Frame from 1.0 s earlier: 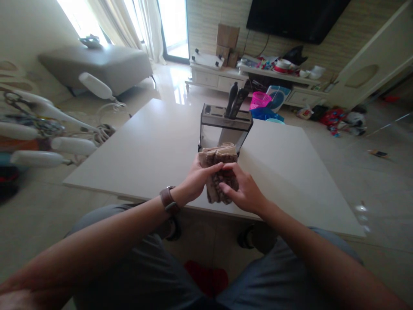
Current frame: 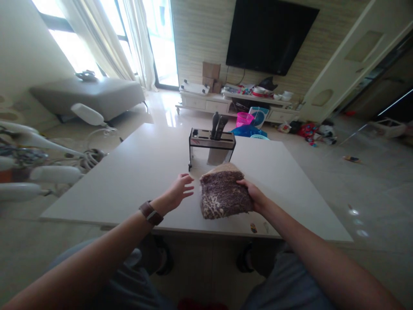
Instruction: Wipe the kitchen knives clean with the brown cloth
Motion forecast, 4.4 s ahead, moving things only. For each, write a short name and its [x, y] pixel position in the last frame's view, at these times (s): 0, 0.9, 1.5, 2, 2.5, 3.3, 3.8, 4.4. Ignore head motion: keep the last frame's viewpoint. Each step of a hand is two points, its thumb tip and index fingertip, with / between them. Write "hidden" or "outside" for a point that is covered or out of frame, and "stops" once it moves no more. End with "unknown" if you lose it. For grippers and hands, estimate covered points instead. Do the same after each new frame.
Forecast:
brown patterned cloth: [224, 192] [234, 196] [234, 196] [234, 196] [234, 196] [234, 196] [234, 196] [229, 195]
black-handled honing steel: [214, 130] [214, 130] [216, 130] [215, 132] [214, 134] [216, 181] [235, 195] [219, 192]
left hand: [193, 179]/[192, 177] [206, 138]/[207, 129] [219, 127]/[222, 119] unknown
right hand: [235, 184]/[229, 185] [252, 173]/[252, 170] [255, 177]/[254, 175] [250, 179]/[250, 177] [253, 173]/[251, 174] [218, 218]/[220, 221] [225, 193]/[213, 186] [232, 197]/[230, 188]

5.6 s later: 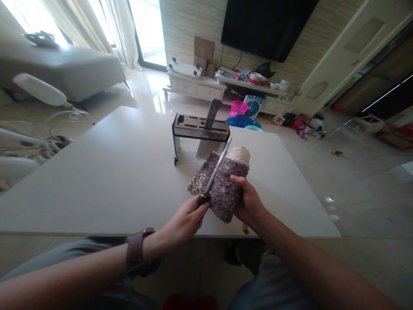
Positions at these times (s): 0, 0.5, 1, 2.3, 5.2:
brown patterned cloth: [221, 183] [225, 193] hidden [224, 178] [218, 184]
black-handled honing steel: [210, 184] [210, 199] [254, 165] [202, 201] hidden
left hand: [213, 202]/[205, 209] [216, 212]/[213, 220] [221, 237]/[228, 226] [209, 213]/[205, 214] unknown
right hand: [230, 176]/[225, 169] [222, 189]/[221, 183] unknown

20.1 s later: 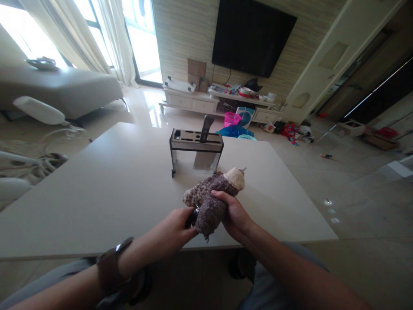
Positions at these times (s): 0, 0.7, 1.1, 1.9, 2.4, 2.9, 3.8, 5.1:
brown patterned cloth: [212, 196] [212, 196] [212, 196] [212, 196] [212, 196] [212, 196] [214, 196] [239, 185]
black-handled honing steel: [194, 214] [194, 215] [194, 215] [194, 214] [194, 214] [194, 214] [194, 214] [216, 203]
left hand: [204, 227]/[202, 225] [205, 226]/[203, 225] [204, 227]/[202, 225] [204, 227]/[203, 225] [204, 227]/[202, 223] [204, 227]/[202, 223] [204, 226]/[201, 226] [205, 214]/[204, 218]
right hand: [212, 192]/[209, 190] [212, 192]/[208, 190] [212, 192]/[209, 190] [213, 192]/[208, 191] [212, 192]/[208, 190] [212, 192]/[208, 191] [214, 191]/[212, 187] [237, 183]/[239, 179]

